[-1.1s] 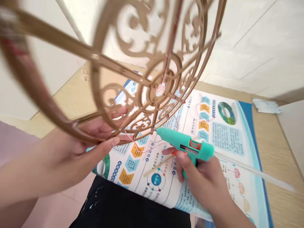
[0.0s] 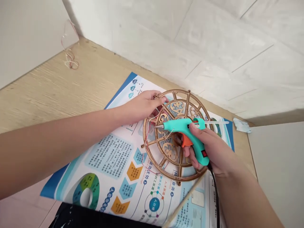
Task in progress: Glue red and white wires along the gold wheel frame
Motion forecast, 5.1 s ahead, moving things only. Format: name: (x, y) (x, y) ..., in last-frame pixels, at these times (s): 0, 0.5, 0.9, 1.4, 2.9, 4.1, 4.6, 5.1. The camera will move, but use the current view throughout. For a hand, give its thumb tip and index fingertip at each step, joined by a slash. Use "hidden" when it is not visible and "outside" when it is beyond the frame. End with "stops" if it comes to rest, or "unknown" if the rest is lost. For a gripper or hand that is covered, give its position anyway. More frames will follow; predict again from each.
gold wheel frame with wires: (181, 136) (175, 131) (174, 131) (174, 130) (183, 130) (181, 130) (182, 129) (184, 128)
teal hot glue gun: (188, 132) (188, 130) (189, 132) hidden (194, 135) (191, 133) (192, 134) (196, 137)
left hand: (168, 97)/(168, 103) (167, 99)/(168, 104) (166, 100)/(167, 105) (166, 100)/(168, 104) (164, 99)/(164, 93) (161, 99)/(161, 94) (161, 98)/(161, 94) (159, 98)/(160, 94)
right hand: (188, 122)/(187, 150) (183, 125)/(183, 147) (187, 126)/(183, 145) unknown

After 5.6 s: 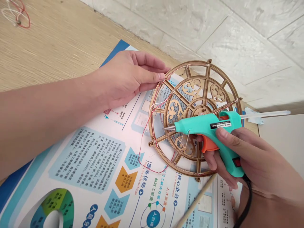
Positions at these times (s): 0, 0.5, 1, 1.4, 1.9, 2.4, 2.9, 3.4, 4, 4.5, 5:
gold wheel frame with wires: (198, 118) (196, 118) (197, 118) (203, 116) (185, 123) (175, 109) (179, 113) (178, 108) (171, 105) (169, 106) (169, 108)
teal hot glue gun: (214, 130) (213, 129) (214, 127) outside (300, 174) (277, 171) (275, 170) stops
thin wooden stick: (196, 201) (196, 201) (196, 201) (196, 201) (196, 201) (196, 201) (189, 210) (205, 193) (260, 135) (212, 128) (207, 133)
left hand: (162, 78)/(164, 69) (162, 79)/(166, 69) (163, 80)/(167, 71) (166, 75)/(168, 62) (167, 79)/(166, 71) (145, 75)/(140, 54) (158, 97)/(170, 73) (149, 129)/(172, 80) (156, 111)/(170, 84) (146, 127)/(169, 80) (144, 126)/(168, 80)

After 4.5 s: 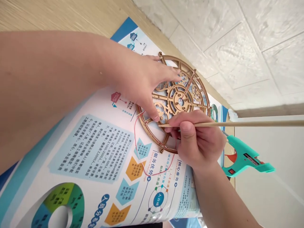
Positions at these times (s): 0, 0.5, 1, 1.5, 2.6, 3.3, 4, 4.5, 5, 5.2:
thin wooden stick: (233, 124) (228, 128) (226, 124) (224, 130) (222, 122) (224, 123) (226, 123) (225, 126) (227, 120) (252, 113)
left hand: (153, 120)/(178, 75) (151, 119)/(177, 75) (150, 119)/(177, 75) (151, 119)/(178, 75) (153, 121)/(178, 75) (151, 122)/(175, 74) (154, 120)/(178, 74) (151, 120)/(176, 74) (153, 119)/(177, 76) (159, 106)/(183, 86)
right hand: (182, 121)/(170, 129) (179, 123)/(171, 132) (184, 122)/(171, 132) (179, 126)/(168, 132) (181, 123)/(169, 132) (184, 124)/(171, 132) (182, 126)/(171, 134) (178, 128)/(168, 136) (177, 124)/(167, 133) (208, 111)/(188, 119)

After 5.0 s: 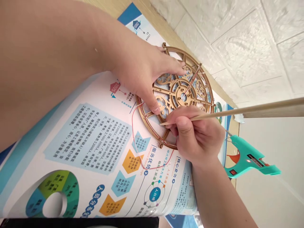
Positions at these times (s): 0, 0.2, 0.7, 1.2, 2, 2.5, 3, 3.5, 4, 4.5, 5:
gold wheel frame with wires: (181, 97) (181, 96) (189, 97) stops
thin wooden stick: (235, 111) (268, 102) hidden outside (298, 163) outside outside outside outside outside outside
left hand: (154, 113)/(181, 69) (161, 99)/(187, 79) (197, 94)/(181, 104) (193, 88)/(186, 101) (194, 79)/(190, 95) (197, 78)/(197, 94) (197, 84)/(189, 99) (208, 86)/(201, 99) (216, 97)/(217, 101) (201, 109)/(212, 117) (190, 110)/(204, 117)
right hand: (178, 116)/(167, 126) (214, 101)/(191, 110) (257, 102)/(246, 92) (244, 107)/(242, 98) (230, 109)/(234, 90) (242, 97)/(265, 73) (238, 93)/(246, 80) (285, 85)/(260, 82) (302, 85)/(243, 94) outside/(233, 103) outside/(233, 105)

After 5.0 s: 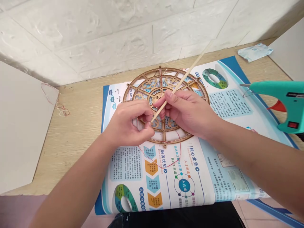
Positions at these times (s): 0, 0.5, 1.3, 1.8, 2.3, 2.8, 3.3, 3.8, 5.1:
gold wheel frame with wires: (163, 101) (163, 101) (162, 101) (163, 101) (157, 109) (137, 130) (98, 128) (44, 134) (63, 96)
thin wooden stick: (182, 80) (177, 84) (203, 70) (194, 114) (205, 103) (246, 129) (200, 209) (217, 168) hidden
left hand: (146, 124)/(146, 127) (145, 117)/(151, 120) (132, 90)/(128, 94) (125, 88)/(120, 84) (115, 96)/(118, 93) (134, 189)/(92, 142) (110, 202)/(69, 159) (73, 216)/(27, 175) (123, 196)/(103, 178)
right hand: (162, 90)/(159, 108) (165, 80)/(160, 101) (163, 91)/(156, 106) (151, 115)/(148, 110) (159, 109)/(155, 112) (158, 130)/(152, 133) (133, 192)/(134, 188) (152, 146)/(148, 147) (165, 152)/(163, 128)

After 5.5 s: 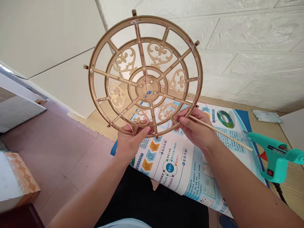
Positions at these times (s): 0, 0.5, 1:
gold wheel frame with wires: (147, 85) (151, 82) (104, 88)
thin wooden stick: (220, 132) (220, 133) (177, 137)
left hand: (151, 125)/(147, 123) (155, 126)/(149, 122) (114, 125)/(115, 123)
right hand: (179, 118)/(179, 116) (177, 121)/(176, 121) (166, 122)/(167, 116)

